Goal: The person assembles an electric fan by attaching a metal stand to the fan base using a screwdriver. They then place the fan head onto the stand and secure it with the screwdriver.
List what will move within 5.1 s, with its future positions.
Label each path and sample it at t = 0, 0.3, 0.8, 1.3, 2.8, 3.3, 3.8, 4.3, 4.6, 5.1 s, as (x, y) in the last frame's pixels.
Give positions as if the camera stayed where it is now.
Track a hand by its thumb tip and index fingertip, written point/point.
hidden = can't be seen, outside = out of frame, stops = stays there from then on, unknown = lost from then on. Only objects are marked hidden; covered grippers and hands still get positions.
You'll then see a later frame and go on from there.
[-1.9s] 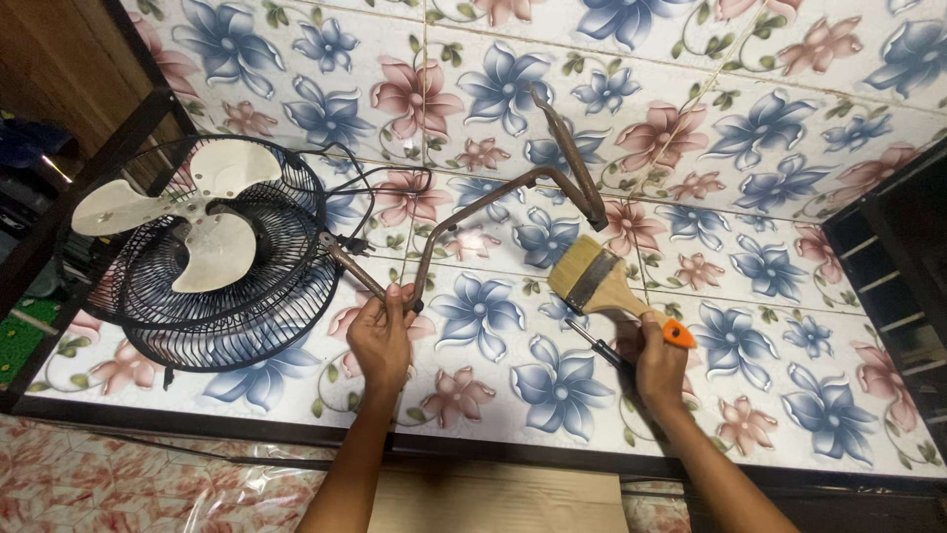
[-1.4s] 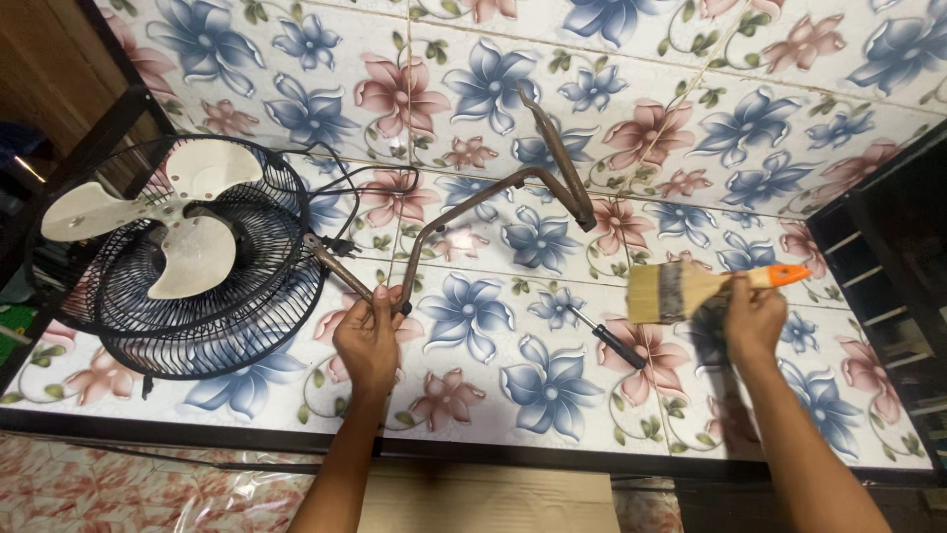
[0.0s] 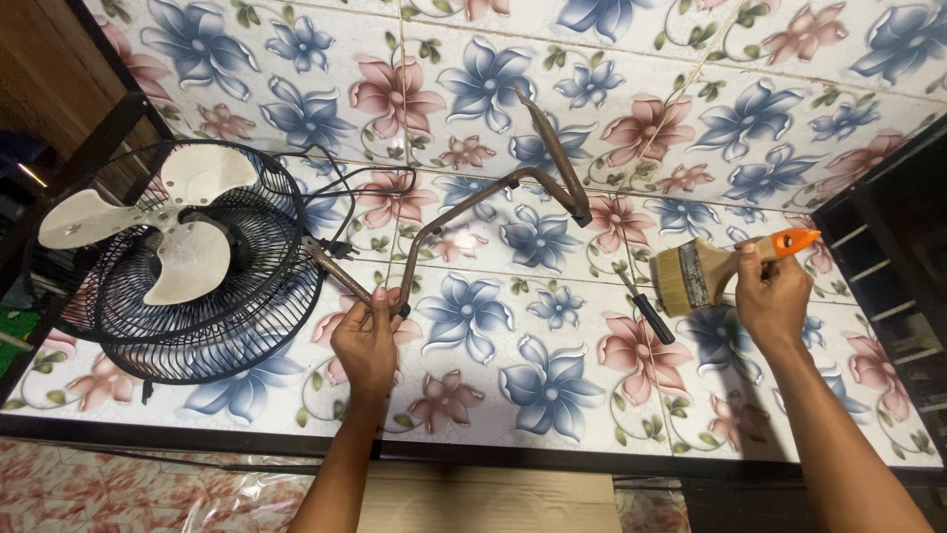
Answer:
paintbrush with orange-tipped wooden handle: (716, 269) (721, 255) (496, 241) (578, 188) (696, 257) (756, 247) (757, 245) (624, 232) (583, 328) (721, 227)
right hand: (748, 246)/(745, 249) (748, 234)/(741, 238) (526, 224)/(526, 229) (612, 167)/(608, 189) (740, 242)/(724, 251) (807, 228)/(793, 255) (821, 230)/(799, 239) (643, 210)/(665, 239) (608, 276)/(623, 299) (765, 215)/(753, 230)

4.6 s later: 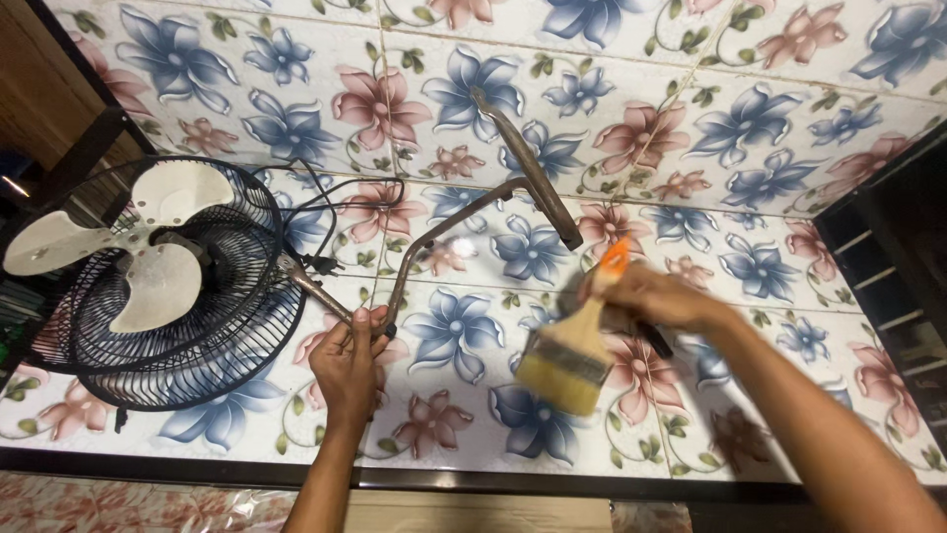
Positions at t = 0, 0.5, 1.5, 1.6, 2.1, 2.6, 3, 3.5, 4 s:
paintbrush with orange-tipped wooden handle: (574, 343) (716, 233) (719, 309) stops
bent metal fan stand: (465, 212) (466, 213) (487, 231) (487, 233) (484, 258) (572, 319) stops
fan head with white blades and black rear cage: (138, 256) (138, 256) (138, 256) (138, 256) (138, 256) (138, 256) (138, 256) (142, 240) (113, 165)
left hand: (360, 313)/(378, 318) (364, 313)/(380, 318) (381, 314)/(389, 314) (385, 314)/(390, 316) (390, 321)/(386, 318) (309, 351)/(294, 332) (160, 309)/(207, 315) (217, 295)/(208, 317) (212, 267)/(174, 260)
right hand: (599, 289)/(615, 312) (760, 221)/(749, 236) (732, 354)/(708, 354) (720, 363)/(706, 361) (652, 361)/(657, 361) (634, 351)/(643, 351) (631, 353)/(639, 351) (630, 362)/(637, 355) (633, 361)/(638, 358)

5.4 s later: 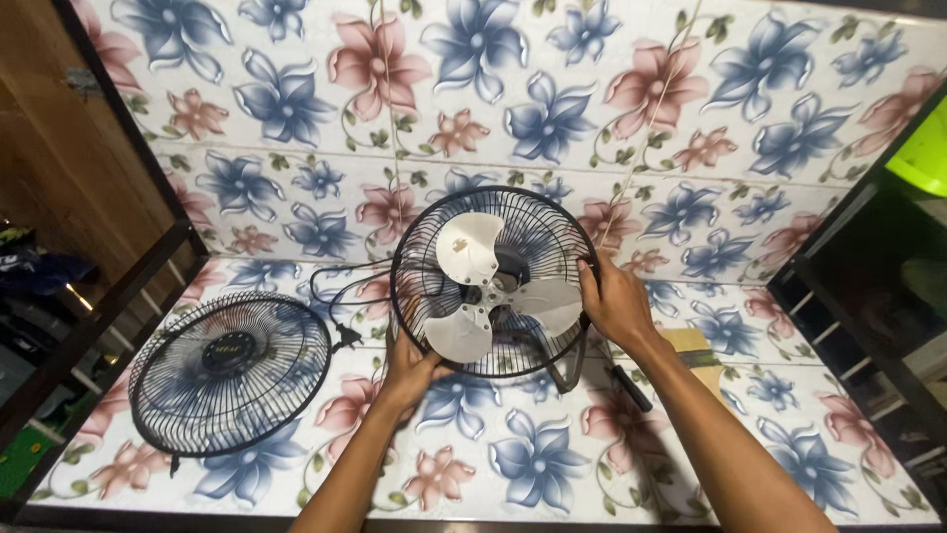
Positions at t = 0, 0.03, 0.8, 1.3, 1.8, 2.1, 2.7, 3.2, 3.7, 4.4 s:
bent metal fan stand: (562, 382) (562, 382) (562, 382) (562, 382) (562, 382) (562, 382) (562, 382) (541, 382) (532, 365) (536, 354)
fan head with white blades and black rear cage: (493, 281) (493, 281) (485, 309) (507, 319) (494, 320) (497, 317) (496, 318) (486, 304) (478, 289) (473, 287)
left hand: (446, 345)/(429, 313) (446, 345)/(426, 312) (440, 368)/(416, 340) (522, 297)/(510, 248) (499, 247)/(528, 237) (493, 247)/(517, 237) (501, 245)/(523, 240) (495, 230)/(526, 230) (473, 228)/(503, 212) (469, 230)/(496, 213)
right hand: (582, 266)/(585, 265) (581, 265)/(585, 265) (571, 295)/(571, 288) (576, 300)/(577, 294) (605, 314)/(605, 301) (609, 395)/(607, 392) (617, 369)/(600, 350) (551, 372)/(545, 371) (573, 369)/(571, 351) (536, 360)/(526, 352)

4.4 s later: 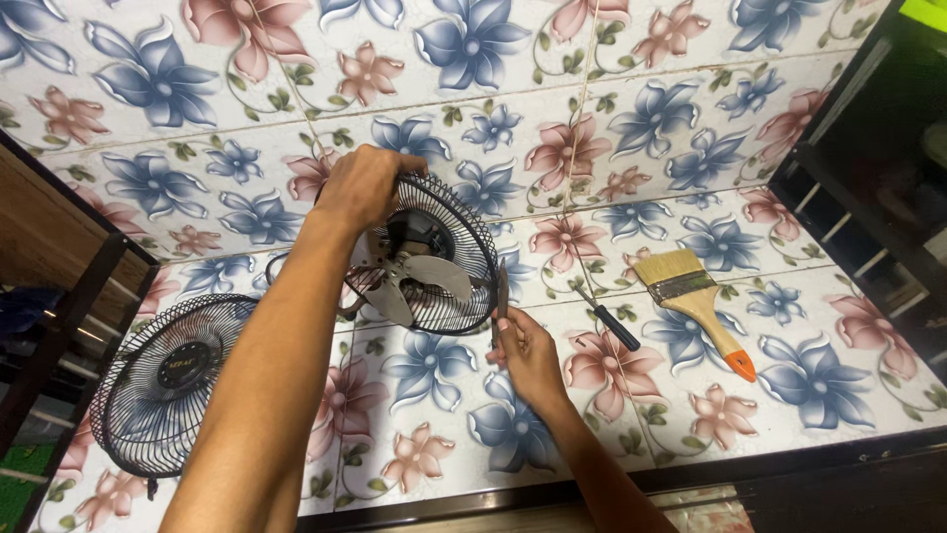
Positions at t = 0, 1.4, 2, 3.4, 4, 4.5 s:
bent metal fan stand: (499, 318) (486, 333) stops
black-handled screwdriver: (611, 321) (611, 321) (611, 321) (611, 321) (589, 298) (602, 300)
left hand: (394, 193)/(422, 167) (374, 184)/(413, 161) stops
right hand: (501, 324)/(491, 316) (514, 299)/(519, 295) (510, 288)/(512, 274) (505, 279)/(511, 277) (588, 307)/(599, 299) (606, 307)/(617, 299)

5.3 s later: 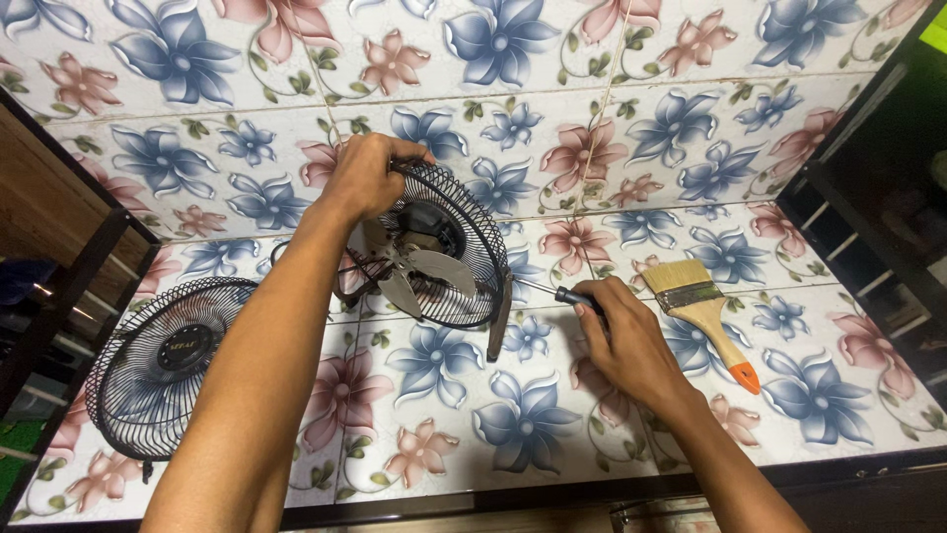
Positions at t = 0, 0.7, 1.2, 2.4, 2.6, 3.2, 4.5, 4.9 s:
black-handled screwdriver: (567, 296) (565, 292) (563, 287) (557, 280) (556, 280) stops
right hand: (580, 308)/(579, 291) (572, 293)/(577, 290) (559, 300)/(580, 281) (573, 280)/(589, 292) (558, 283)/(576, 266) (554, 287)/(568, 266) (552, 285)/(568, 266) (555, 289)/(570, 281)

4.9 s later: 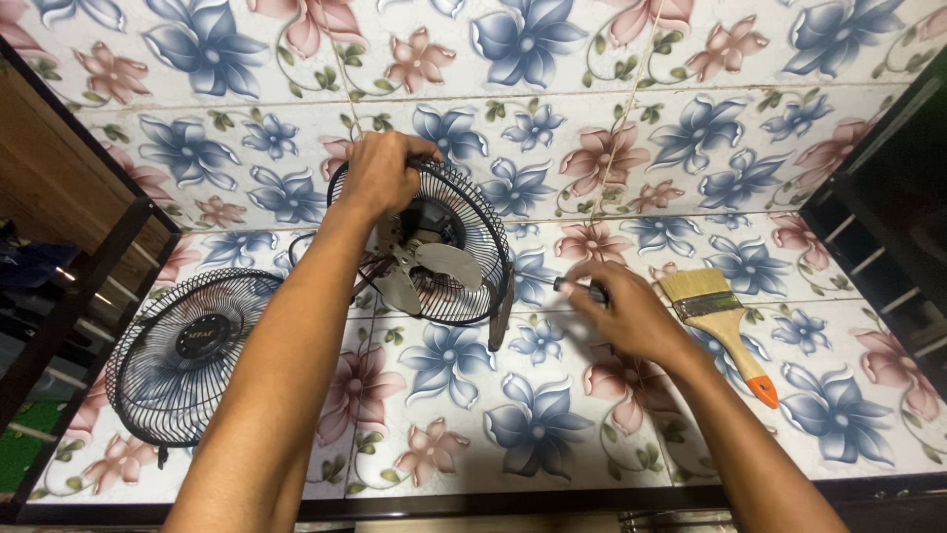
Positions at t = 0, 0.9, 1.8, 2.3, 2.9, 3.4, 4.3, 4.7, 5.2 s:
bent metal fan stand: (499, 324) (499, 324) (499, 324) (499, 324) (499, 324) (499, 324) (478, 338) (487, 325) (506, 310)
black-handled screwdriver: (570, 287) (568, 291) (565, 293) (555, 294) (550, 288) (565, 321) (590, 374) (565, 375) (572, 379)
fan head with white blades and black rear cage: (425, 241) (422, 243) (419, 242) (420, 248) (421, 247) (423, 248) (419, 245) (426, 239) (448, 250)
left hand: (404, 172)/(438, 153) (410, 169)/(443, 154) (409, 169)/(442, 153) (406, 175)/(439, 156) (407, 171)/(441, 156) (415, 169)/(440, 153) (330, 224)/(316, 209) (319, 266)/(329, 265) (366, 330)/(365, 331)
right hand: (574, 295)/(589, 288) (576, 298)/(588, 299) (568, 307)/(580, 292) (556, 293)/(571, 319) (553, 301)/(565, 292) (577, 301)/(576, 317) (587, 386)/(593, 375) (562, 386)/(569, 377) (564, 388)/(575, 378)

